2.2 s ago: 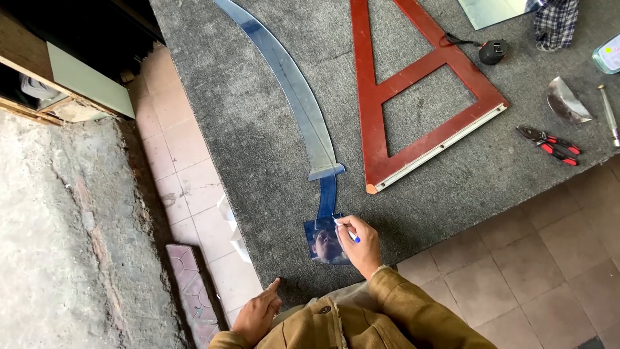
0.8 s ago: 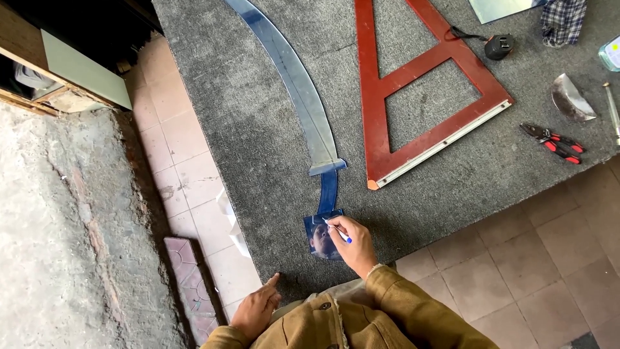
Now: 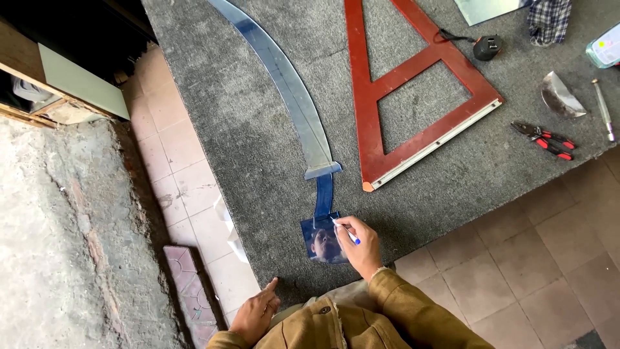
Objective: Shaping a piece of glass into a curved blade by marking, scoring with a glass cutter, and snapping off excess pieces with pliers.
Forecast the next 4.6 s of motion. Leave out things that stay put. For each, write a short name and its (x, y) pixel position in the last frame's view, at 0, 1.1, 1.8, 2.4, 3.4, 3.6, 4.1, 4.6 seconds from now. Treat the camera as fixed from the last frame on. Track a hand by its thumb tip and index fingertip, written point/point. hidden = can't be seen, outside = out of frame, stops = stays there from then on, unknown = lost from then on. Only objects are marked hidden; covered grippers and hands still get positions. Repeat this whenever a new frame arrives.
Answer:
white and blue marker: (348, 233) (452, 202) (461, 180) (460, 180) (469, 183) stops
left hand: (278, 300)/(271, 312) (338, 275)/(335, 281) (355, 272)/(347, 273) (358, 272)/(350, 272) (349, 252)/(322, 259) (349, 251)/(320, 257) stops
right hand: (340, 227)/(337, 226) (448, 190)/(439, 201) (456, 167)/(461, 179) (452, 168)/(457, 180) (460, 170)/(466, 182) stops

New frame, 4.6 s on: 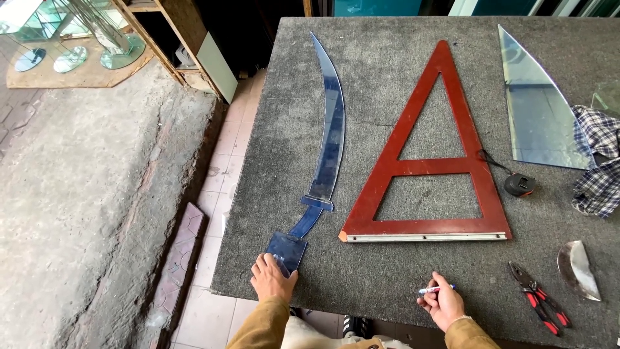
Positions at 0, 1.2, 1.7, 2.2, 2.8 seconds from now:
white and blue marker: (436, 289) (365, 256) (308, 233) stops
broad squarish blue glass piece: (286, 253) (268, 262) stops
left hand: (297, 272)/(272, 261) (269, 285)/(250, 277) outside/(209, 347) outside outside
right hand: (433, 273)/(432, 287) (368, 241)/(355, 257) (299, 232)/(299, 232) stops

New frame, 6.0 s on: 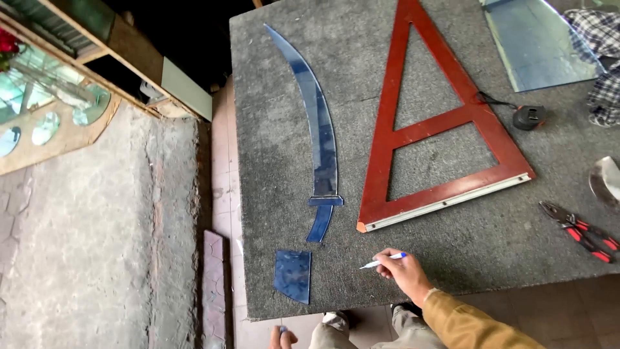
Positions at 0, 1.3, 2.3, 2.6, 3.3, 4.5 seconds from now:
white and blue marker: (384, 261) outside (342, 322) (406, 276) (434, 245) (434, 245)
translucent marker cap: (284, 331) (258, 340) (322, 322) (394, 286) (435, 270) (435, 270)
short curved blue glass strip: (320, 224) (320, 224) (320, 224) (320, 224) (322, 216) (360, 258)
left hand: (289, 333)/(294, 344) outside (319, 329)/(316, 328) (333, 304)/(333, 293) (326, 227)/(311, 223) (354, 256)/(354, 256)
right hand: (378, 258)/(374, 266) (289, 348)/outside (340, 317)/(338, 318) (407, 260)/(403, 274) (444, 280)/(454, 261) (477, 294)/(471, 294)

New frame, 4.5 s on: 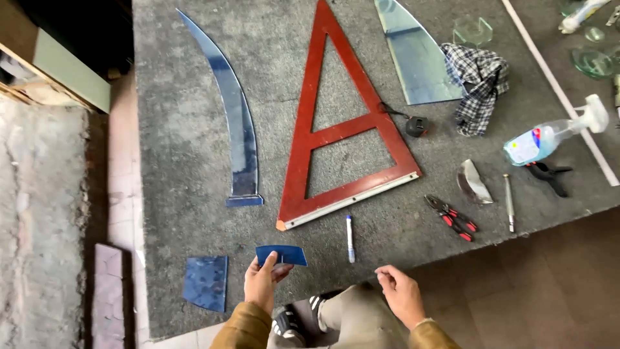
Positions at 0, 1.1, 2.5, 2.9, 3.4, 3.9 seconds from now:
short curved blue glass strip: (281, 255) (310, 258) (311, 261) (311, 263) (309, 258) (310, 255)
brass-tipped glass cutter: (509, 203) (509, 210) (350, 249) (346, 251) (381, 235) (403, 220)
left hand: (274, 253)/(274, 254) (318, 268)/(297, 262) (318, 288)/(311, 257) (316, 287)/(310, 257) (320, 272)/(293, 251) (308, 267)/(303, 250)
right hand: (381, 276)/(376, 276) (486, 215)/(486, 217) (326, 245)/(329, 246) (323, 247)/(324, 246) (371, 223)/(374, 246) (443, 223)/(457, 218)

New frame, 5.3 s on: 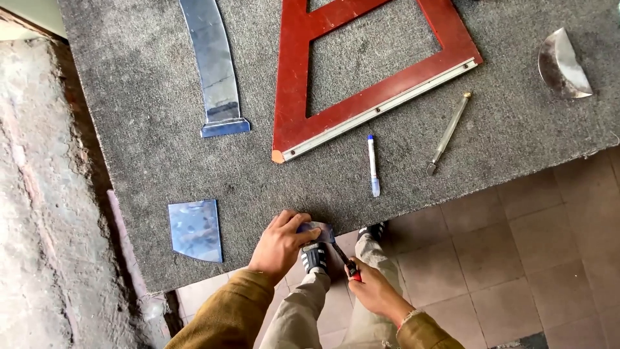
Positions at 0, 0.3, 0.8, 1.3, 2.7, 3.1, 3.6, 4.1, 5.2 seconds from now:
right hand: (355, 282)/(352, 280) (352, 276)/(350, 275) (349, 271)/(347, 271) (347, 267)/(346, 271) (355, 274)/(343, 271) (355, 275)/(349, 275) (351, 272)/(350, 271) (346, 277)/(344, 276) (357, 275)/(353, 274)

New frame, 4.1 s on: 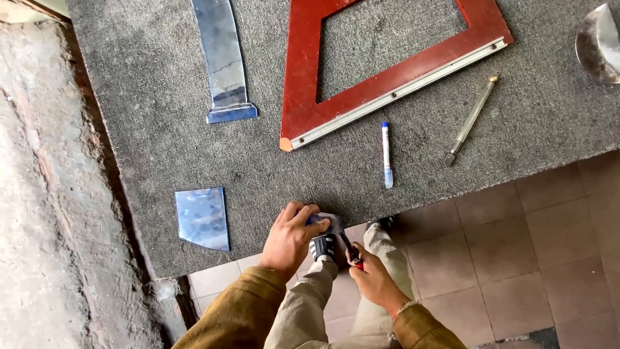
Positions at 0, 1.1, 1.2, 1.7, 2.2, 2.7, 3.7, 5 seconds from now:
red and black pliers: (353, 252) (364, 253) (362, 255) (358, 253) (363, 251) (358, 255) (379, 243) (364, 261)
left hand: (313, 226)/(327, 223) (315, 225)/(328, 224) (311, 226)/(326, 224) (310, 224)/(325, 224) (312, 226)/(326, 223) (310, 225)/(327, 223) (317, 238)/(326, 216) (315, 235)/(327, 228)
right hand: (356, 268)/(354, 267) (368, 266)/(364, 265) (366, 269)/(356, 263) (353, 255)/(358, 266) (363, 257)/(362, 259) (359, 264)/(359, 266) (364, 240)/(361, 237) (363, 268)/(365, 277)

